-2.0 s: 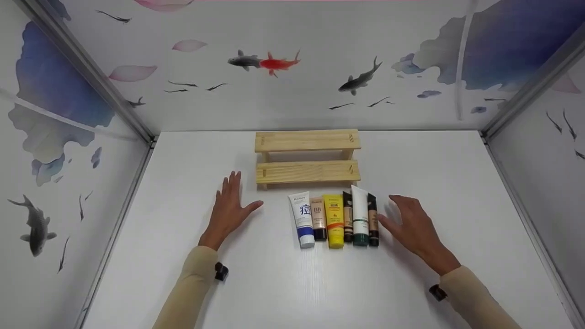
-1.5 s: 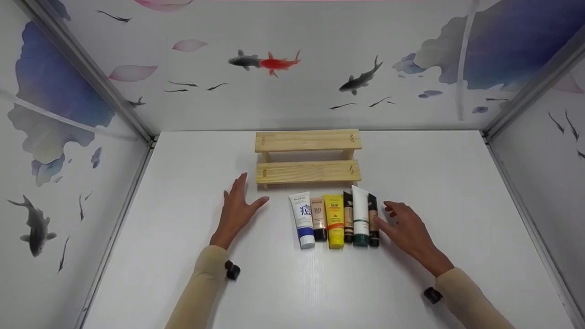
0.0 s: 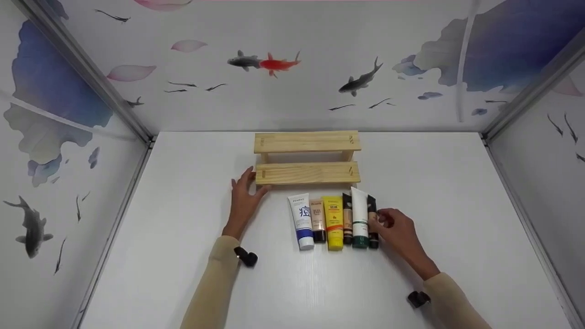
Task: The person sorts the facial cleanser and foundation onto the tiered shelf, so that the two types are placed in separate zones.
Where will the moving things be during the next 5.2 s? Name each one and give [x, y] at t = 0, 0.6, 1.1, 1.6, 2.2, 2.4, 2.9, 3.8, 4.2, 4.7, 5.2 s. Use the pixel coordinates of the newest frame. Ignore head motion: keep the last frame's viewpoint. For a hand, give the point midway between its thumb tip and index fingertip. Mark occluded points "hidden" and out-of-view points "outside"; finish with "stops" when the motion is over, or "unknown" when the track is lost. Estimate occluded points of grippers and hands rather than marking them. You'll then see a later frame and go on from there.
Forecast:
black and tan foundation tube: [372, 223] [372, 224] [373, 222] [374, 221] [380, 214] [382, 207] [380, 193] [365, 173] [359, 171] [350, 166] [331, 164]
right hand: [376, 217] [376, 217] [377, 218] [377, 216] [385, 210] [386, 204] [385, 191] [369, 172] [363, 170] [354, 166] [335, 165]

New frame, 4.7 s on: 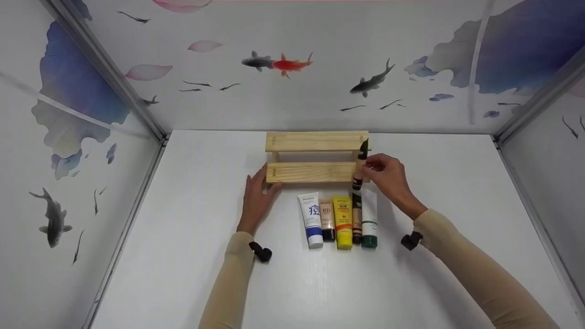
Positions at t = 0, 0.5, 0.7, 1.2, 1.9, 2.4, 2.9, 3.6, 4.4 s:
black and tan foundation tube: [360, 165] [341, 163] [335, 161] [326, 156] [311, 147] [303, 137] [297, 130] [287, 128] [284, 126]
right hand: [364, 166] [346, 164] [339, 163] [330, 158] [315, 150] [308, 139] [302, 133] [290, 131] [287, 130]

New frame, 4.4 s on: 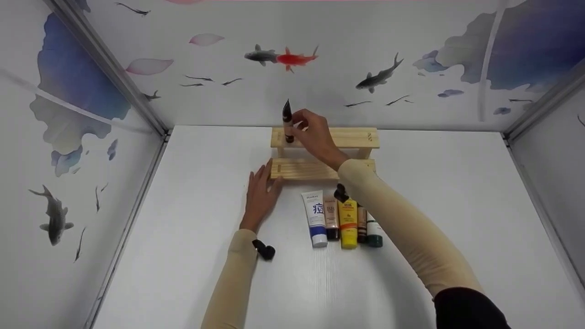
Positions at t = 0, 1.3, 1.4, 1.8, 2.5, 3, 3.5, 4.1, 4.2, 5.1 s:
right hand: [291, 127] [304, 130] [307, 131] [319, 133] [345, 137] [359, 153] [361, 171] [365, 191] [367, 193] [381, 207]

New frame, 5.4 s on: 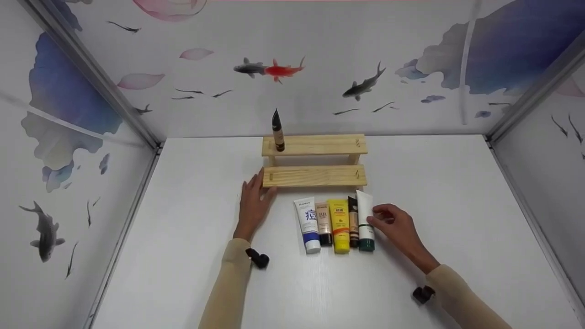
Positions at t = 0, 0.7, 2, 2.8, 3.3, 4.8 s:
white cleanser tube with green cap: [365, 221] [366, 220] [366, 221] [378, 213] [381, 201] [370, 183]
right hand: [372, 214] [370, 215] [369, 216] [381, 204] [385, 194] [373, 179]

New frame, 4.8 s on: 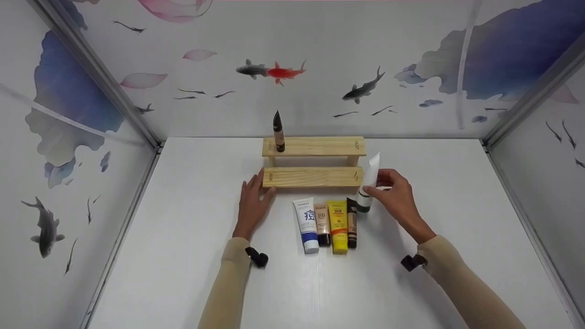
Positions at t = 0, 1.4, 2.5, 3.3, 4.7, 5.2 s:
white cleanser tube with green cap: [368, 184] [336, 177] [305, 168] [286, 164] [277, 163] [277, 163]
right hand: [372, 181] [338, 176] [310, 166] [291, 162] [281, 159] [296, 162]

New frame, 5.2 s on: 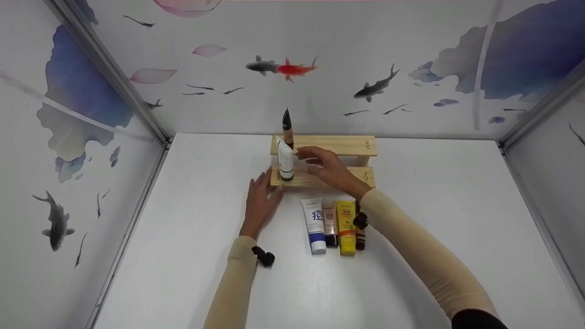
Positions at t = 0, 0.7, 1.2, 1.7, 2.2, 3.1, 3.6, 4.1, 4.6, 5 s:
right hand: [305, 161] [318, 180] [330, 187] [343, 194] [353, 198] [363, 203] [361, 205] [362, 206] [366, 210] [373, 212]

